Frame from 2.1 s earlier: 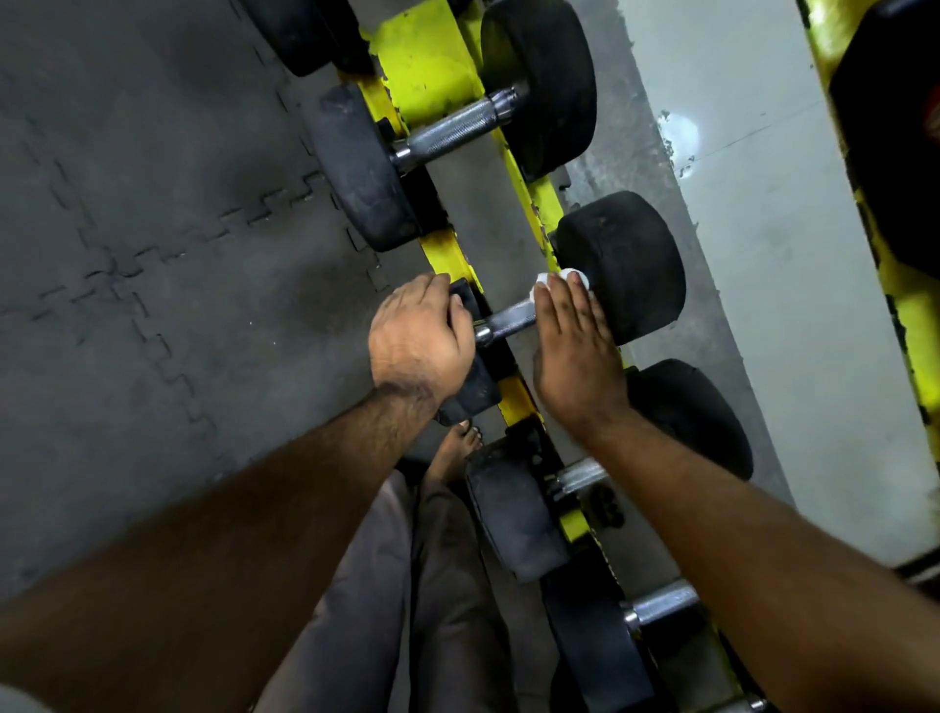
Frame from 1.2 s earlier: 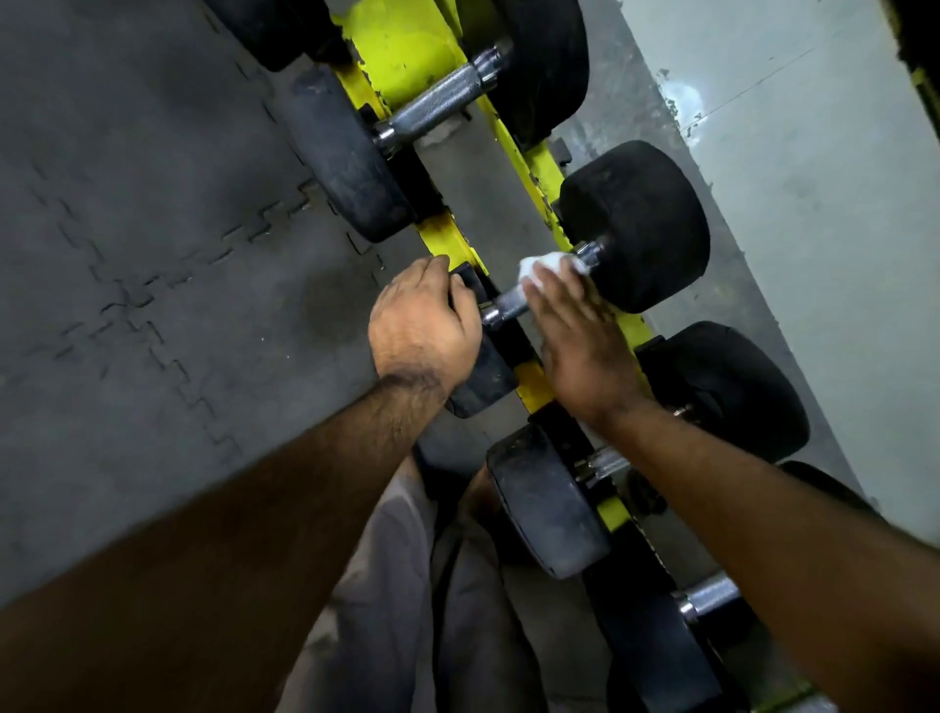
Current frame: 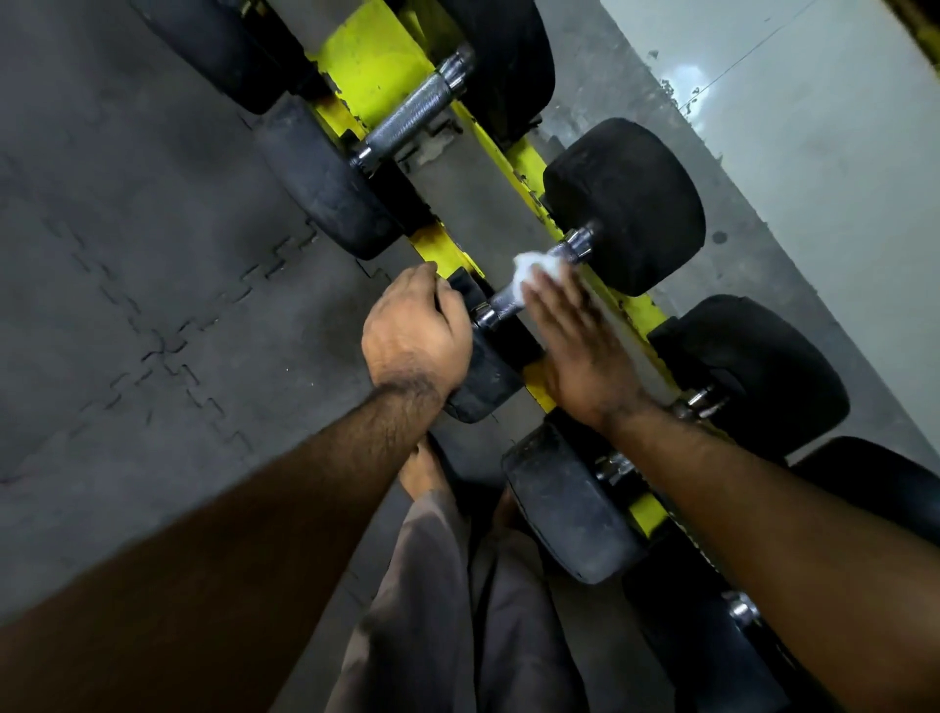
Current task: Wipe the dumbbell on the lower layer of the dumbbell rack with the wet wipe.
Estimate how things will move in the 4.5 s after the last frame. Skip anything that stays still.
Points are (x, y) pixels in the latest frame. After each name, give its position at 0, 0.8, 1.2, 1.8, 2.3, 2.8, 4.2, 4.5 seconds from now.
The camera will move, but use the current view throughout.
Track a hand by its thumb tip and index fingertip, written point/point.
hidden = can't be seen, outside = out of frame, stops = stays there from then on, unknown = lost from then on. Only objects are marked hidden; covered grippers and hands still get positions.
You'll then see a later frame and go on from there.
white wet wipe: (536, 271) (572, 249) (547, 262) (551, 272) (583, 297) (526, 267) (507, 279) (489, 294)
right hand: (554, 346)/(530, 278) (570, 330)/(575, 253) (547, 350)/(545, 274) (567, 292)/(555, 266) (576, 310)/(572, 287) (528, 262)/(526, 258) (503, 265)/(502, 276) (490, 260)/(476, 296)

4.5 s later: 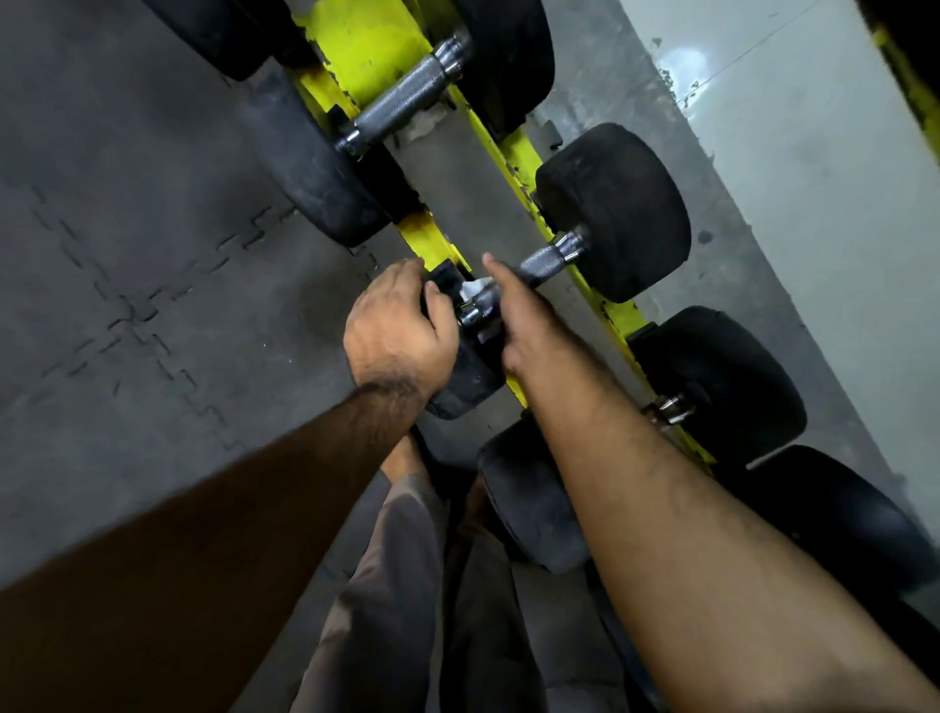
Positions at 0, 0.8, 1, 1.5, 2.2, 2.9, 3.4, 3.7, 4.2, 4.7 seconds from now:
white wet wipe: (474, 291) (528, 249) (551, 261) (476, 287) (487, 311) (584, 379) (609, 434) (590, 438) (606, 444) (586, 443)
left hand: (431, 286)/(423, 271) (431, 286)/(423, 268) (431, 285)/(422, 267) (430, 288)/(424, 272) (430, 291)/(420, 289) (514, 416)/(503, 369) (553, 473)/(522, 440) (545, 466)/(518, 439) stops
right hand: (477, 257)/(461, 292) (537, 223)/(537, 236) (544, 231)/(539, 229) (474, 268)/(462, 288) (489, 289)/(483, 306) (586, 392)/(588, 360) (625, 446)/(593, 419) (618, 447)/(580, 426) (625, 450)/(611, 430) (603, 487)/(578, 453)

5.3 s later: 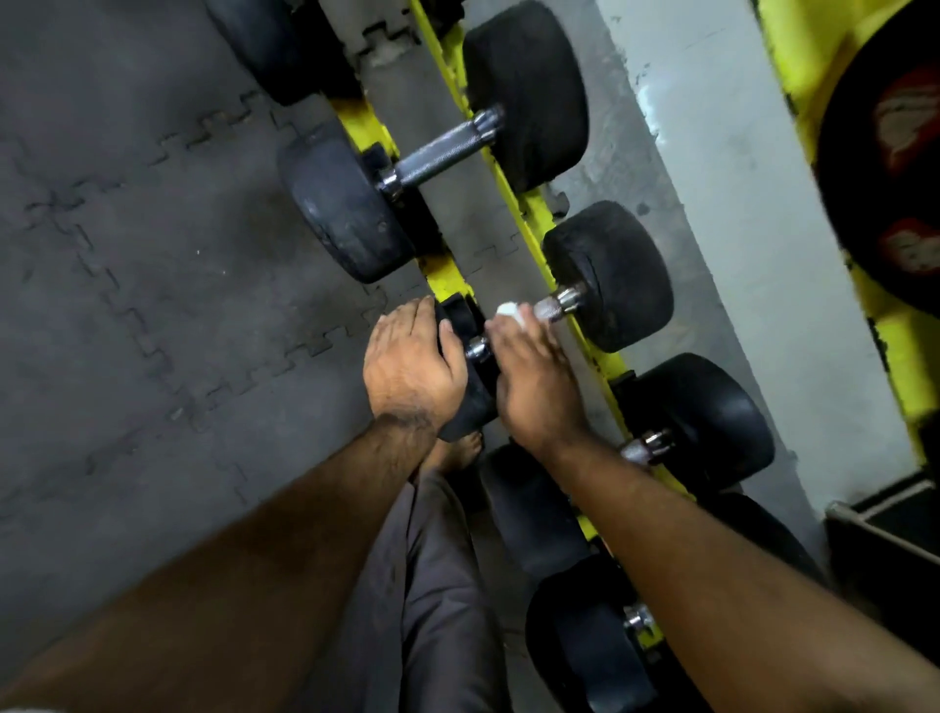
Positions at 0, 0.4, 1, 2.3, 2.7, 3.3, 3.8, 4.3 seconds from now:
white wet wipe: (511, 313) (555, 289) (536, 295) (543, 298) (514, 311) (494, 329) (510, 347) (552, 339)
left hand: (442, 321)/(424, 304) (453, 318)/(439, 316) (454, 318)/(442, 311) (459, 318)/(453, 319) stops
right hand: (512, 364)/(501, 318) (551, 351)/(553, 294) (551, 336)/(529, 300) (536, 360)/(536, 303) (537, 354)/(512, 314) (520, 371)/(486, 334) (527, 377)/(498, 350) (551, 343)/(551, 323)

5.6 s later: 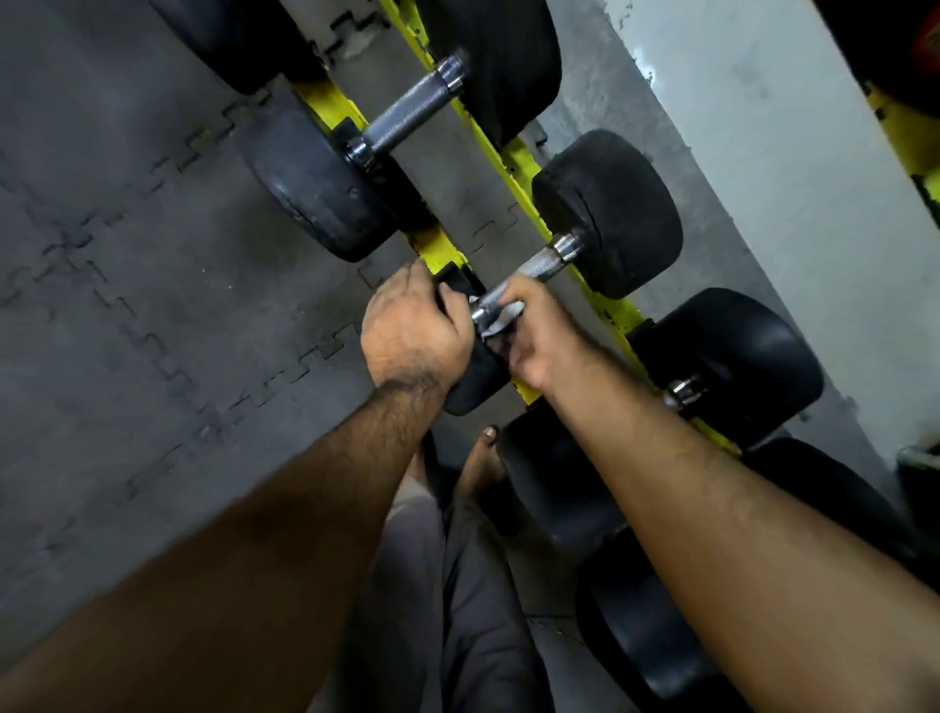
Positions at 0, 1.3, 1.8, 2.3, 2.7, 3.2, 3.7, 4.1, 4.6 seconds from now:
white wet wipe: (504, 318) (510, 268) (518, 261) (495, 305) (516, 280) (533, 257) (491, 320) (513, 332) (615, 411)
left hand: (442, 288)/(432, 293) (444, 288)/(426, 277) (445, 290)/(428, 277) (447, 289)/(428, 278) (446, 290)/(430, 284) (449, 289)/(431, 275) (453, 288)/(433, 300) (474, 335)/(447, 290) (553, 446)/(544, 422)
right hand: (500, 291)/(490, 298) (517, 247)/(518, 260) (524, 250)/(517, 255) (504, 279)/(483, 287) (522, 270)/(502, 265) (540, 237)/(536, 247) (489, 300)/(480, 313) (512, 350)/(497, 339) (608, 406)/(609, 406)

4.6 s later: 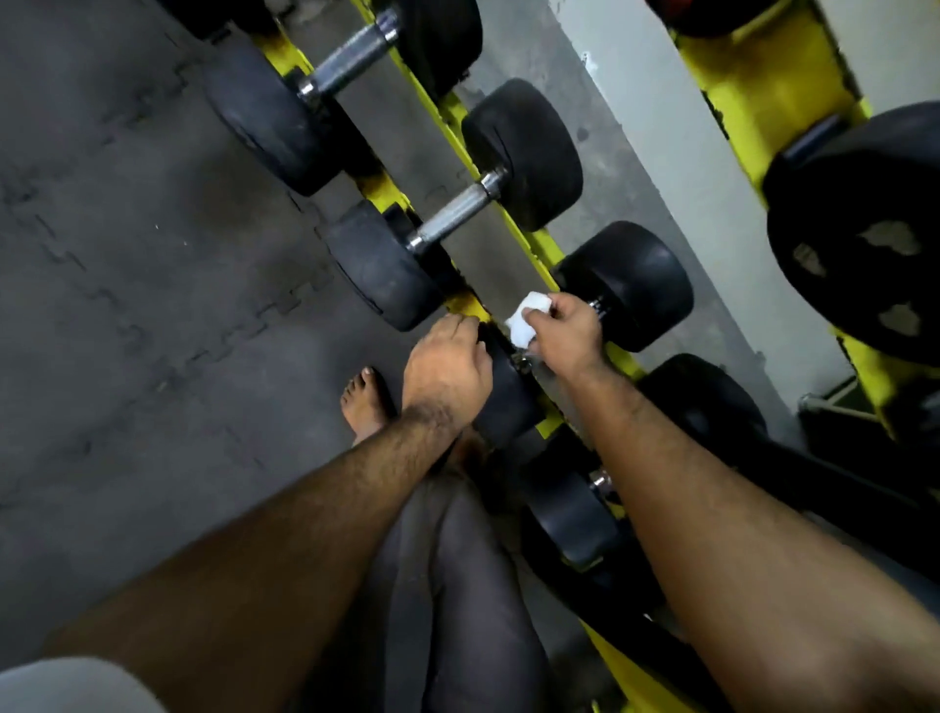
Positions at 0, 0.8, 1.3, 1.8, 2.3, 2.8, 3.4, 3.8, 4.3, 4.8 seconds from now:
white wet wipe: (529, 318) hidden hidden hidden hidden (575, 311) (581, 312) (543, 335) (571, 319) (542, 341)
left hand: (476, 345)/(472, 331) (495, 343)/(474, 334) (495, 343)/(473, 333) (493, 344)/(472, 332) (494, 345)/(473, 333) (494, 345)/(475, 335) (510, 345)/(489, 333) stops
right hand: (523, 313)/(524, 313) (545, 373)/(527, 348) (530, 371)/(516, 359) (561, 346)/(550, 328) (561, 348)/(541, 334) (567, 348)/(558, 317) (575, 350)/(565, 316) (552, 370)/(527, 343) (572, 356)/(551, 323) (552, 373)/(526, 345)

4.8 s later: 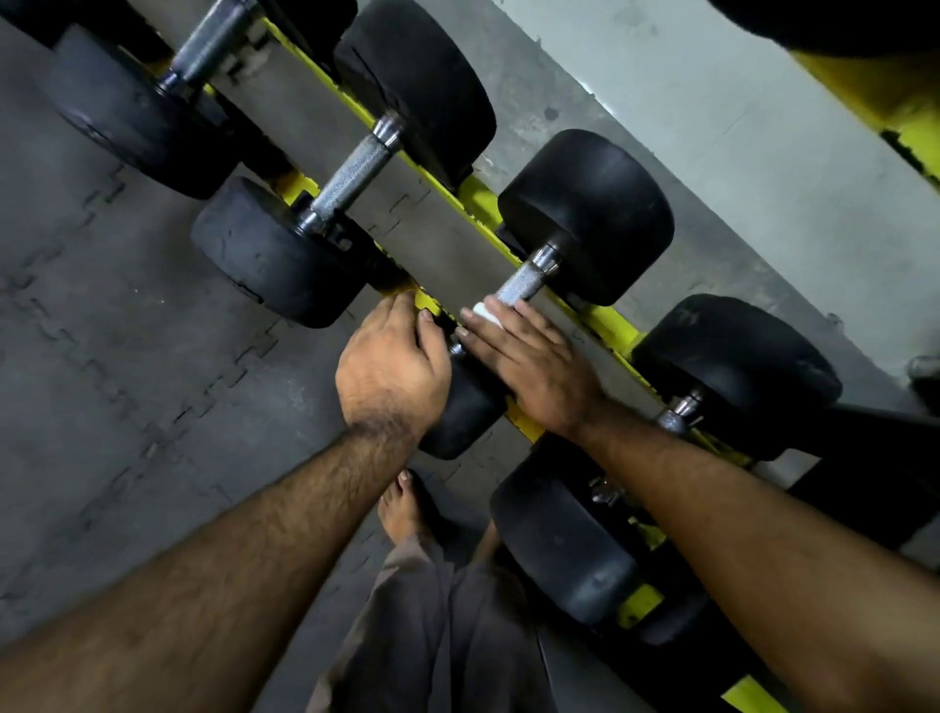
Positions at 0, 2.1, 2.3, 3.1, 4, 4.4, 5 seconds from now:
white wet wipe: (486, 312) hidden (522, 318) (468, 307) (498, 288) (514, 272) (490, 293)

